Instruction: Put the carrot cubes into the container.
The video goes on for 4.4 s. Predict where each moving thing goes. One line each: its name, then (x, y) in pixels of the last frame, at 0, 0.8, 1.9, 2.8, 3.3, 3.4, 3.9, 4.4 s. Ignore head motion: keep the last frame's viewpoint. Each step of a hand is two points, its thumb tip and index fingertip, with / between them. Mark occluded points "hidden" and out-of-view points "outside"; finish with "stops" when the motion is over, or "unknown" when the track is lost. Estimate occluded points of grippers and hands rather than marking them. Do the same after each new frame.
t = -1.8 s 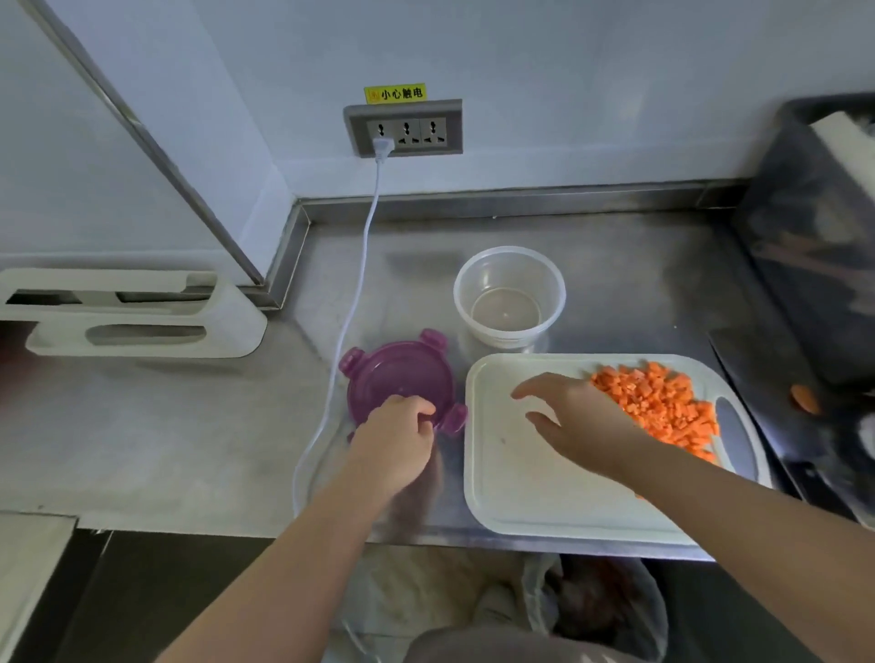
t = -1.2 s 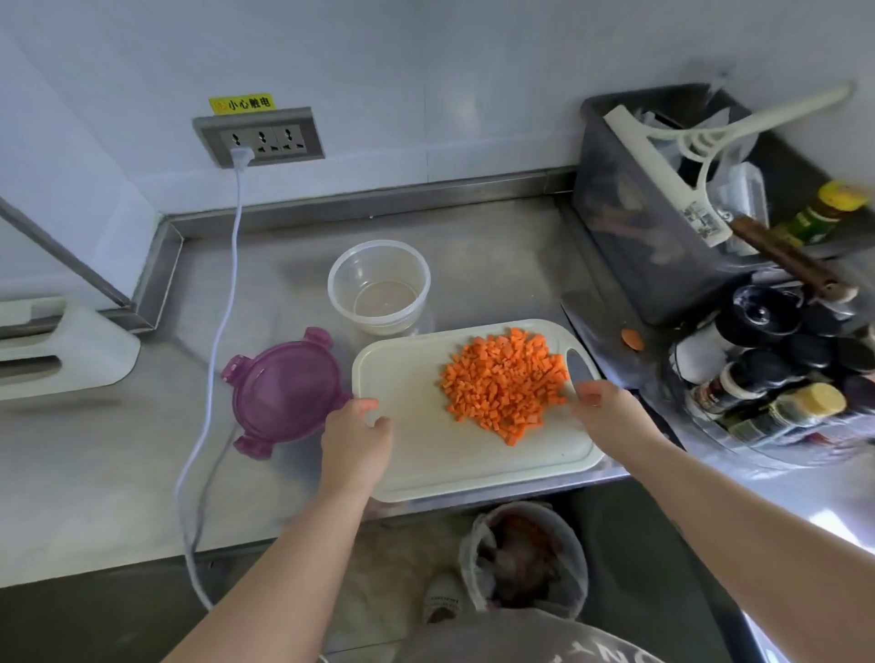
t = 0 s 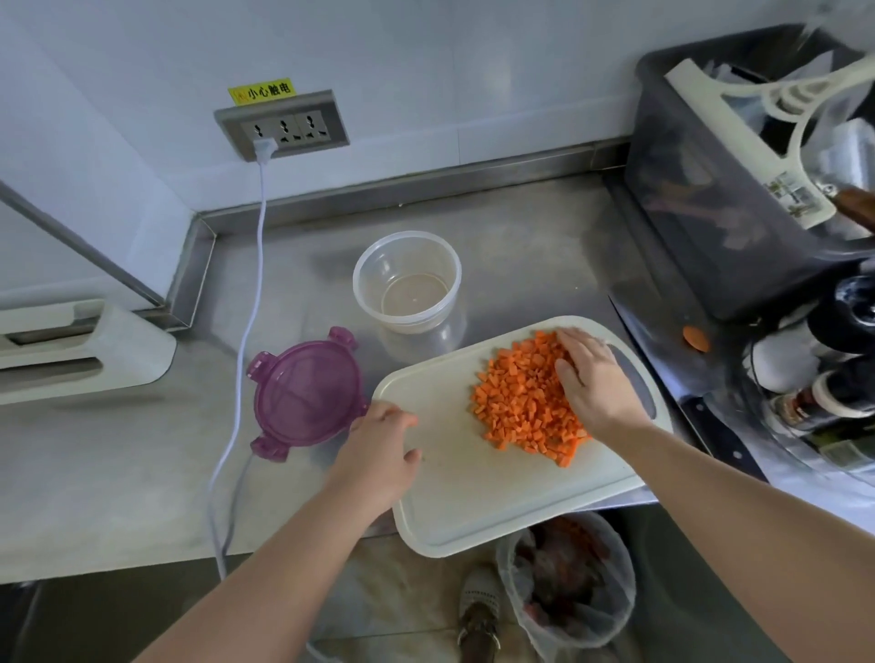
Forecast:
white cutting board: (517, 435) (508, 435) (517, 460) (554, 340) (539, 365) (537, 364) (512, 331) (475, 299)
clear round plastic container: (407, 282) (407, 282) (407, 282) (402, 296) (389, 365) stops
pile of carrot cubes: (528, 396) (524, 406) (531, 416) (561, 291) (493, 308) (490, 309) (477, 304) (457, 289)
left hand: (415, 444)/(414, 409) (434, 378)/(436, 351) (452, 444)/(439, 370) (406, 338)/(412, 345) (355, 288)/(366, 284) (359, 266)/(365, 267) (382, 298)/(381, 271) (367, 322)/(369, 305)
right hand: (558, 359)/(558, 336) (640, 412)/(629, 415) (613, 490)/(606, 476) (688, 304)/(664, 298) (585, 257)/(575, 262) (566, 242)/(557, 248) (491, 208)/(485, 220) (449, 192)/(438, 189)

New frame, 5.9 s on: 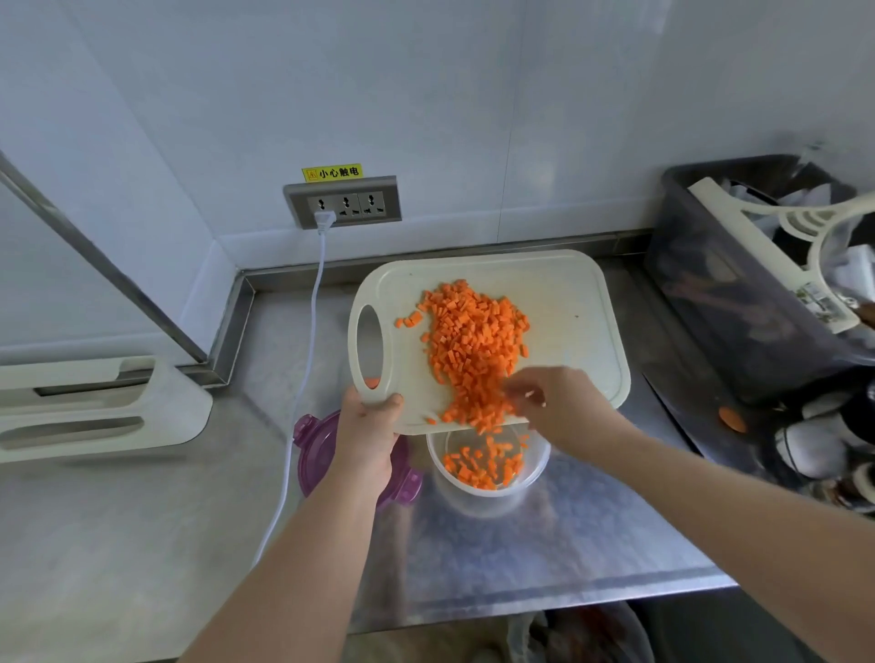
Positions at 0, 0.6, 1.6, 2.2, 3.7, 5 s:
pile of carrot cubes: (474, 349) (478, 351) (469, 359) (477, 397) (498, 462) (498, 462)
left hand: (400, 399)/(397, 380) (408, 398)/(401, 376) (412, 394)/(400, 372) (417, 393)/(414, 362) (412, 395)/(404, 374) (415, 396)/(402, 375)
right hand: (522, 390)/(495, 384) (536, 360)/(512, 337) (487, 366)/(467, 329) (491, 418)/(476, 397) (453, 322)/(445, 301) (523, 343)/(511, 345)

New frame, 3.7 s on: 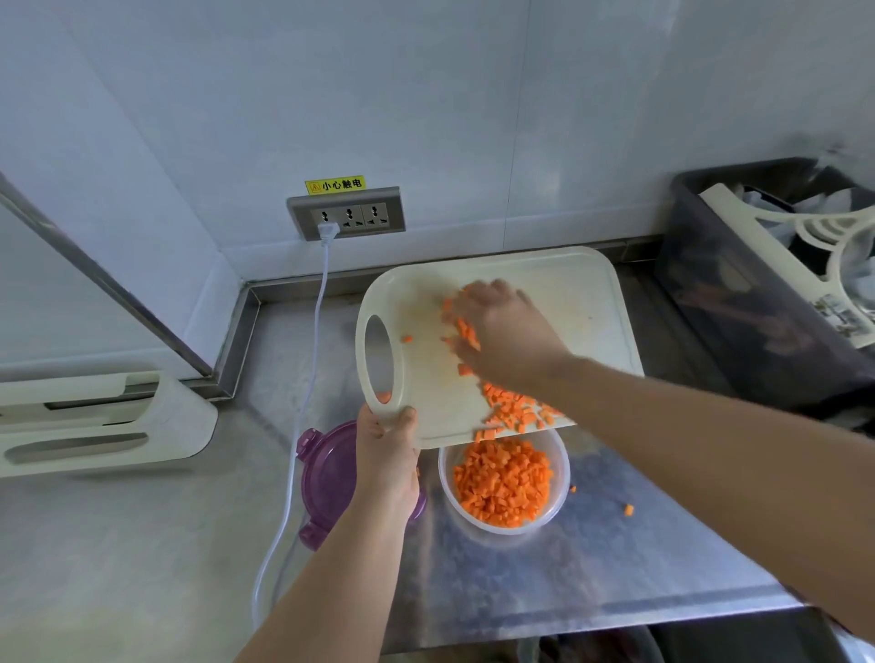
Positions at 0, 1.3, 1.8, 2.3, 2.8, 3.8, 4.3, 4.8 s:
white cutting board: (498, 347) (498, 350) (500, 347) (502, 346) (506, 346) (488, 329) (551, 329) (521, 327)
left hand: (415, 411)/(407, 389) (418, 412)/(405, 390) (419, 411)/(407, 386) (423, 409)/(415, 387) (429, 407)/(416, 384) (417, 379)/(406, 359) (429, 351)/(434, 349) (398, 460)/(412, 446)
right hand: (456, 338)/(448, 316) (528, 357)/(516, 359) (566, 359)/(544, 355) (530, 323)/(509, 307) (482, 436)/(471, 435) (569, 395)/(570, 408) (603, 349)/(599, 349) (559, 361)/(555, 360)

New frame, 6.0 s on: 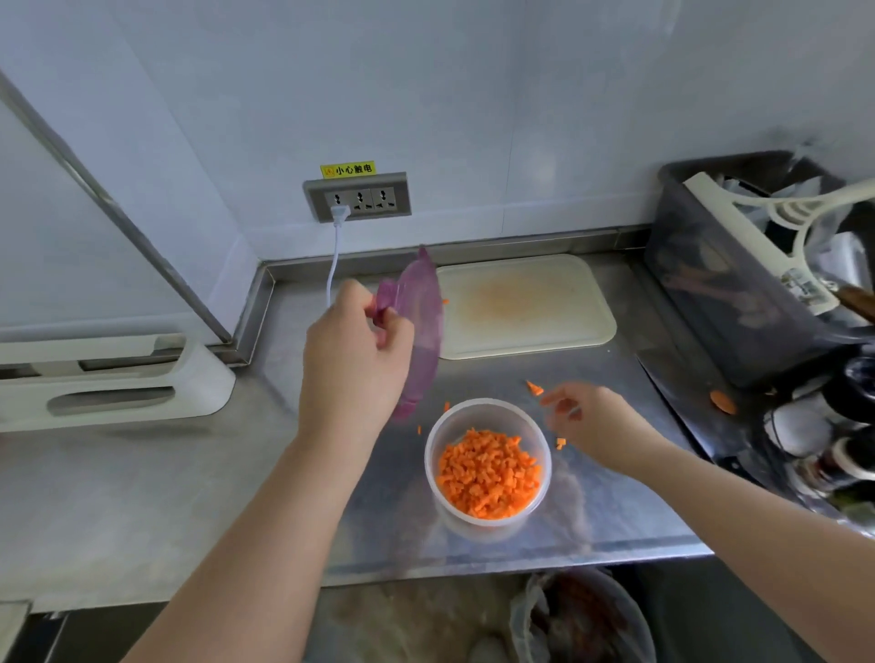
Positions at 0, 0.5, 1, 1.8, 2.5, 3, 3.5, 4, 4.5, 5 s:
purple container lid: (416, 332) (495, 439) (489, 460) (494, 470) (505, 475) (490, 461) (381, 347) stops
clear round plastic container: (488, 463) (488, 463) (488, 463) (494, 476) (505, 481) (490, 468) (384, 356) stops
pile of carrot cubes: (487, 474) (487, 474) (487, 474) (491, 484) (505, 490) (489, 478) (390, 362) (380, 363) stops
left hand: (385, 305)/(378, 315) (431, 423)/(430, 448) (432, 454)/(430, 454) (438, 438)/(432, 428) (466, 523)/(506, 447) (436, 500)/(461, 442) (387, 382)/(379, 348) (446, 365)/(471, 348) (459, 339)/(455, 321) (488, 408)/(500, 394)
right hand: (550, 411)/(539, 401) (561, 430)/(555, 422) (537, 454)/(542, 446) (549, 487)/(576, 509) (527, 443)/(536, 442) (535, 444)/(540, 445) (425, 358)/(408, 346) (525, 364)/(512, 341) (537, 369)/(519, 355) (543, 372)/(523, 356)

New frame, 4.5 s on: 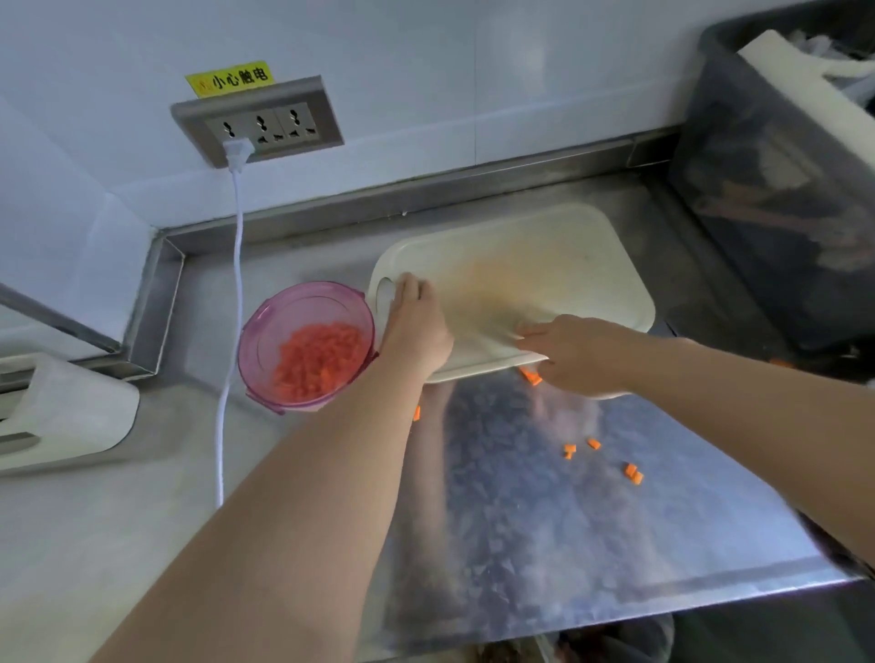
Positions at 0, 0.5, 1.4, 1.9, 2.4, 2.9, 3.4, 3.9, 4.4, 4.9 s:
round carrot end slice: (785, 373) (785, 373) (785, 373) (741, 391) (696, 410) (651, 429) (629, 481) (643, 505) (692, 564) (697, 609)
few small carrot bits: (602, 455) (602, 455) (602, 455) (602, 455) (602, 455) (602, 455) (617, 494) (636, 522) (647, 533) (670, 576)
left hand: (427, 315)/(421, 290) (468, 419)/(484, 391) (589, 450)/(585, 413) (575, 427)/(588, 405) (577, 434)/(585, 408) (568, 440)/(583, 410) (580, 438)/(585, 396) (632, 424)/(659, 427) (636, 465)/(662, 479) (759, 548)/(776, 568)
right hand: (533, 353)/(507, 331) (540, 356)/(513, 332) (634, 453)/(599, 421) (780, 388)/(762, 342) (702, 398)/(668, 388) (680, 423)/(640, 402) (637, 433)/(599, 420) (779, 581)/(773, 601) (688, 618)/(645, 627) (683, 600)/(643, 604)

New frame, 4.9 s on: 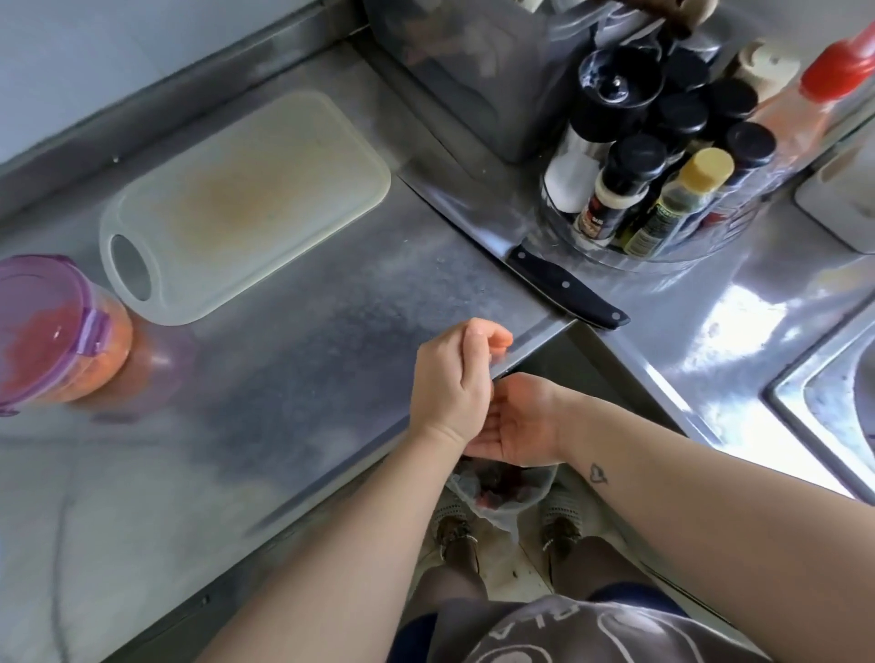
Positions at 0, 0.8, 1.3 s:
round carrot end slice: (475, 400) (522, 440) hidden
few small carrot bits: (462, 387) (520, 420) hidden
left hand: (470, 325)/(507, 339) (403, 329)/(456, 340) (415, 332)/(466, 339)
right hand: (480, 401)/(450, 418) (519, 416)/(504, 421) (534, 412)/(525, 419)

